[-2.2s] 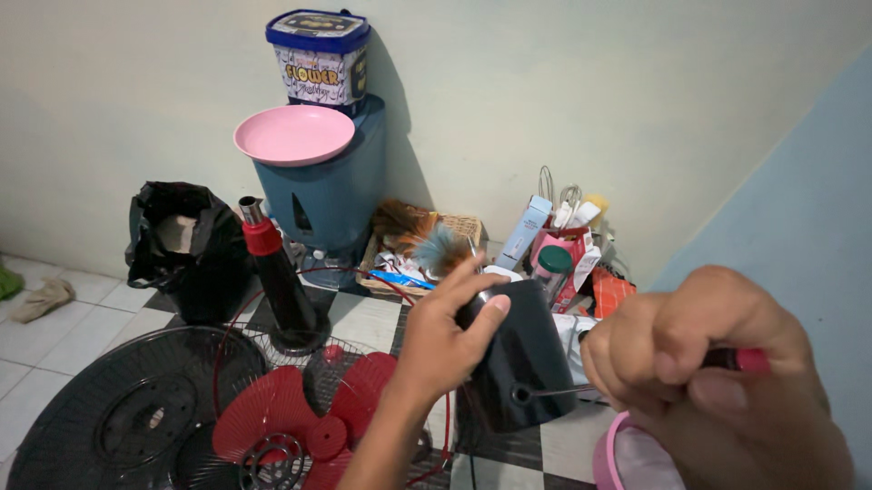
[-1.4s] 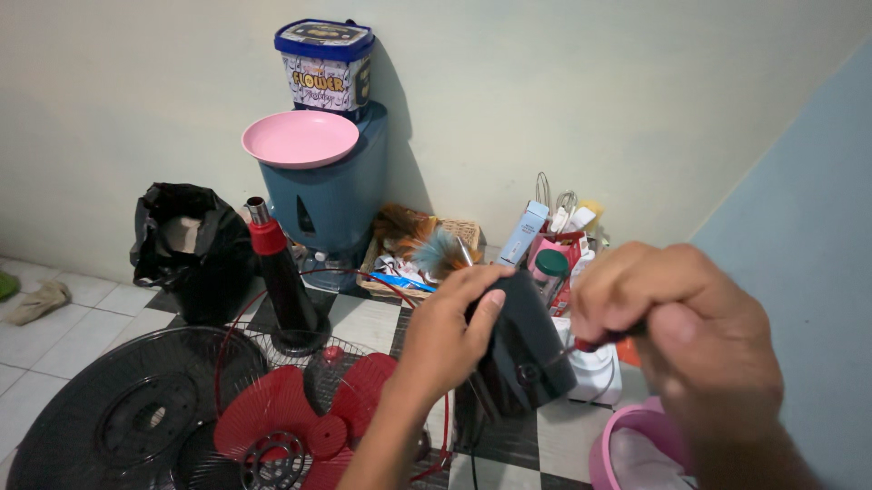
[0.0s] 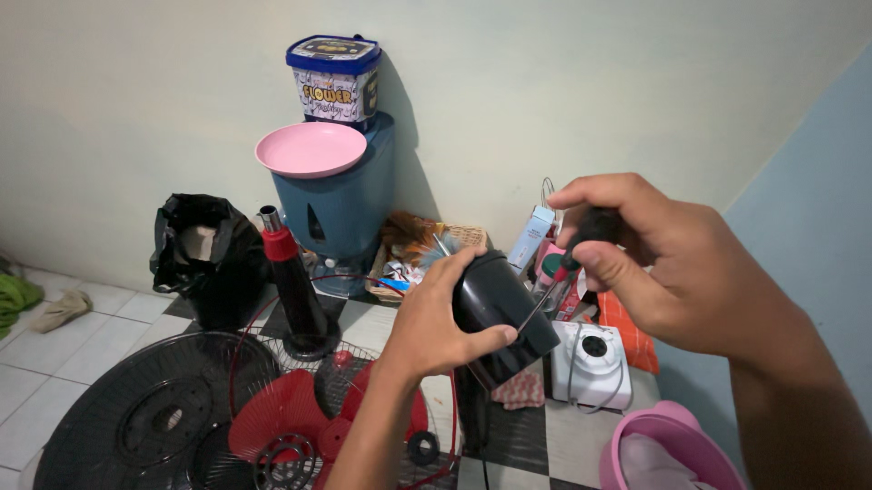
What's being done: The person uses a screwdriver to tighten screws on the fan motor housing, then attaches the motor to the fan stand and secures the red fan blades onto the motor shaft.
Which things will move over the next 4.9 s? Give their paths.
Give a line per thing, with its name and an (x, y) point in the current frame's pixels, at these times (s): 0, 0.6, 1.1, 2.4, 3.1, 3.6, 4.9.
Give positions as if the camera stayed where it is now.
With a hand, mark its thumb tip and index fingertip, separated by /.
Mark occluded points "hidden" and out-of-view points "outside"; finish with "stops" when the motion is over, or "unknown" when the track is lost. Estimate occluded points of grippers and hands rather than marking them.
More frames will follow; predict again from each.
left hand: (509, 338)/(477, 249) (517, 351)/(481, 249) (529, 360)/(487, 255) (528, 351)/(520, 323) stops
right hand: (583, 254)/(560, 201) (580, 259)/(565, 217) (573, 252)/(570, 214) (576, 257)/(578, 211) (589, 245)/(564, 193) (578, 229)/(586, 192) (544, 325)/(543, 289)

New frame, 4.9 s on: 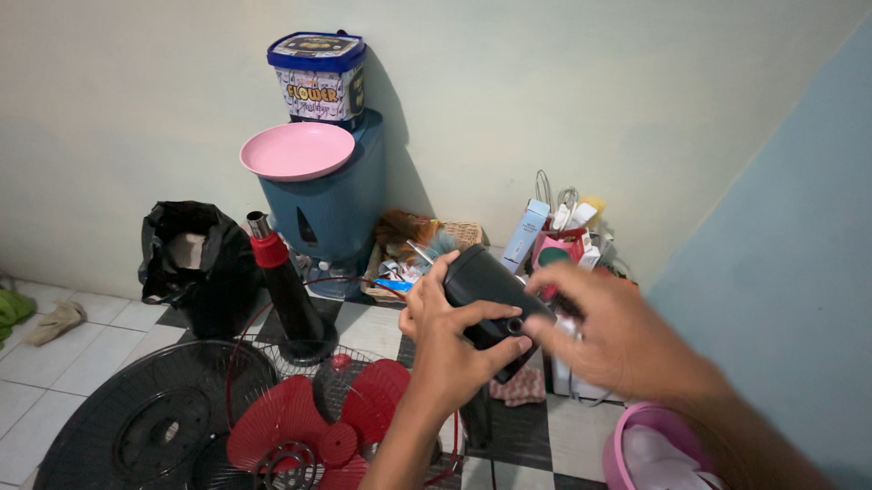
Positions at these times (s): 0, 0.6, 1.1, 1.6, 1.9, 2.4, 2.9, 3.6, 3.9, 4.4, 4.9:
black fan motor with control column: (490, 310) (494, 308) (507, 313) (503, 317) (510, 322) (520, 332) (530, 333) (493, 330) (489, 324) (468, 364) (490, 367)
red and black screwdriver: (549, 295) (566, 298) (602, 363) outside (545, 469) stops
left hand: (526, 351)/(514, 318) (526, 364)/(505, 296) (530, 366)/(488, 278) (521, 376)/(473, 290) (521, 380)/(478, 297) (535, 391)/(493, 305) (558, 382)/(497, 302) (473, 319)/(402, 275) (382, 319)/(395, 298) (458, 353)/(444, 307) (492, 356)/(448, 313)
right hand: (538, 326)/(536, 288) (529, 324)/(537, 305) (583, 366)/(581, 368) (521, 430)/(532, 413) (530, 425)/(539, 414) (539, 425)/(553, 403) (504, 368)/(489, 343) (471, 406)/(483, 354) (507, 428)/(462, 373) (509, 446)/(456, 427) (476, 419)/(473, 403)

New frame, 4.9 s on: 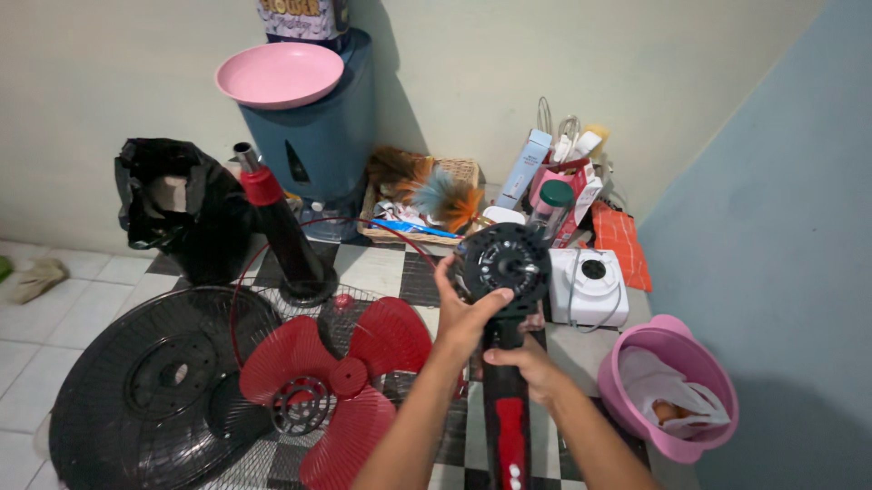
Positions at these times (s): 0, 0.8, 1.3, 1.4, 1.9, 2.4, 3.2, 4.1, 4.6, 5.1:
black fan motor with control column: (504, 306) (499, 333) (495, 336) (494, 337) (485, 344) stops
black wire rear fan grille: (300, 404) (300, 404) (300, 404) (300, 404) (298, 409) (300, 406) (357, 346) (492, 302) stops
left hand: (504, 295)/(455, 257) (497, 335)/(474, 313) (490, 343)/(471, 320) (485, 348)/(466, 327) (238, 418)/(228, 409) outside (191, 418)/(177, 397) (372, 307)/(365, 288) (384, 313)/(376, 294) (380, 311)/(373, 295)
right hand: (487, 358)/(481, 343) (481, 378)/(493, 367) (478, 376)/(493, 364) (478, 376)/(495, 362) (422, 391)/(435, 373) (418, 399)/(417, 396) (494, 350)/(486, 349) (607, 340)/(598, 337) (599, 348)/(591, 343) (594, 338)/(596, 346)

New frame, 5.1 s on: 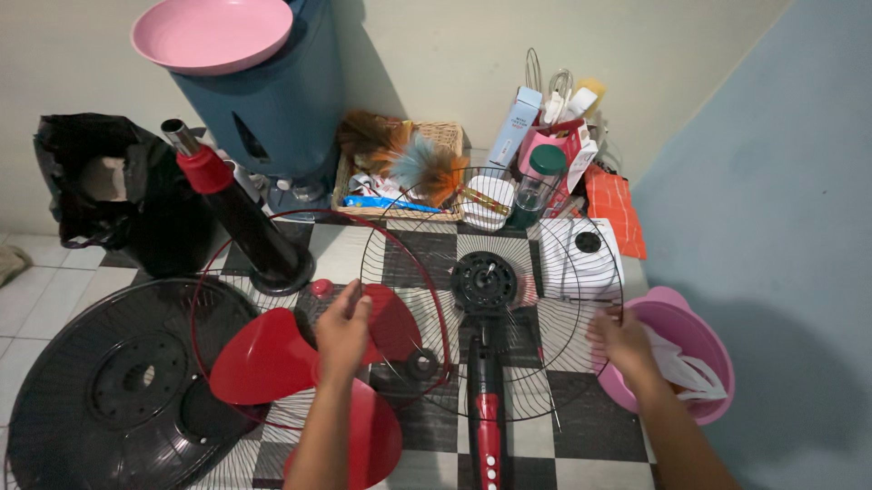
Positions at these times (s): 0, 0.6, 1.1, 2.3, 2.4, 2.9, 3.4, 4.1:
black plastic locking nut: (424, 363) (424, 363) (424, 363) (406, 354) (395, 348) (278, 343) (479, 272) (490, 274)
left hand: (365, 298)/(356, 280) (364, 305)/(359, 295) (347, 317)/(353, 317) (419, 367)/(405, 335) (406, 363)/(381, 337) (301, 345)/(258, 336) (487, 288)/(473, 236) (474, 302)/(461, 277)
right hand: (598, 313)/(599, 320) (590, 316)/(612, 308) (513, 298)/(535, 256) (504, 321)/(508, 276) (504, 322)/(509, 277) (502, 316)/(510, 274) (485, 296)/(489, 248) (495, 295)/(486, 249)

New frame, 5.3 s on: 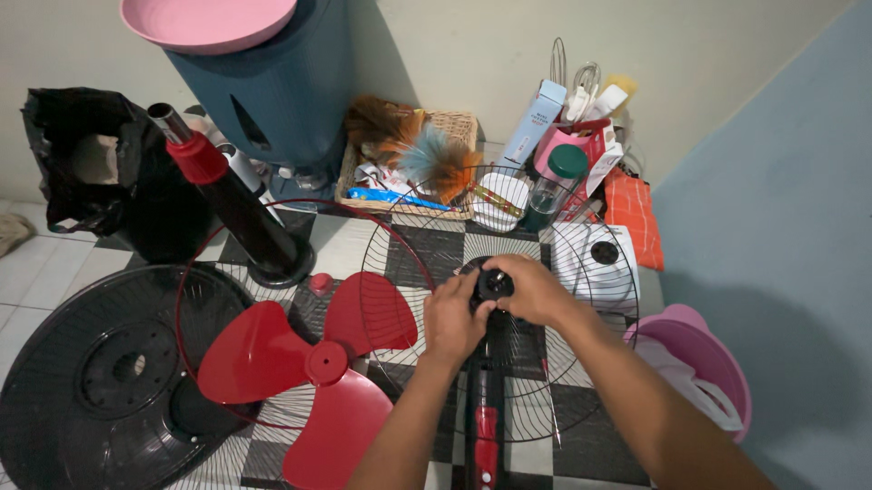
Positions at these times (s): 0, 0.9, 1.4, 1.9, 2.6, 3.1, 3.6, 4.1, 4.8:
left hand: (491, 304)/(477, 269) (481, 294)/(474, 266) (481, 296)/(475, 269) (483, 292)/(477, 269) (477, 282)/(471, 277) (482, 287)/(471, 290) (471, 277)/(471, 267) (377, 280)/(360, 274) (374, 292)/(374, 287)
right hand: (496, 304)/(487, 266) (498, 309)/(513, 274) (493, 306)/(508, 266) (499, 311)/(513, 269) (490, 304)/(508, 272) (499, 308)/(493, 264) (478, 306)/(499, 270) (503, 301)/(480, 269) (476, 303)/(503, 273)

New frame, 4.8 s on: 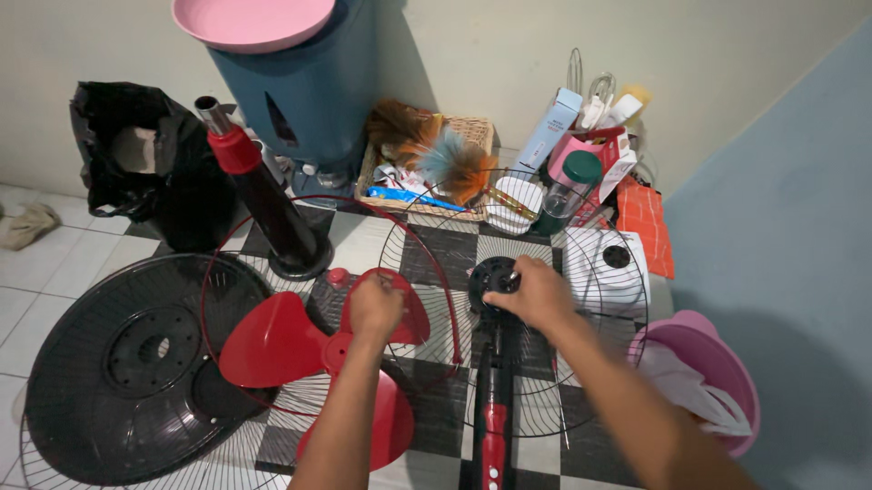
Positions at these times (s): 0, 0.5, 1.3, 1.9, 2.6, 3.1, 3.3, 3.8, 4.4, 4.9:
right hand: (490, 300)/(518, 273) (493, 305)/(527, 282) (503, 308)/(518, 278) (504, 299)/(507, 260) (505, 308)/(522, 279) (500, 303)/(519, 269) (499, 305)/(503, 264) (499, 307)/(518, 277) (492, 305)/(516, 271) (491, 303)/(500, 265)

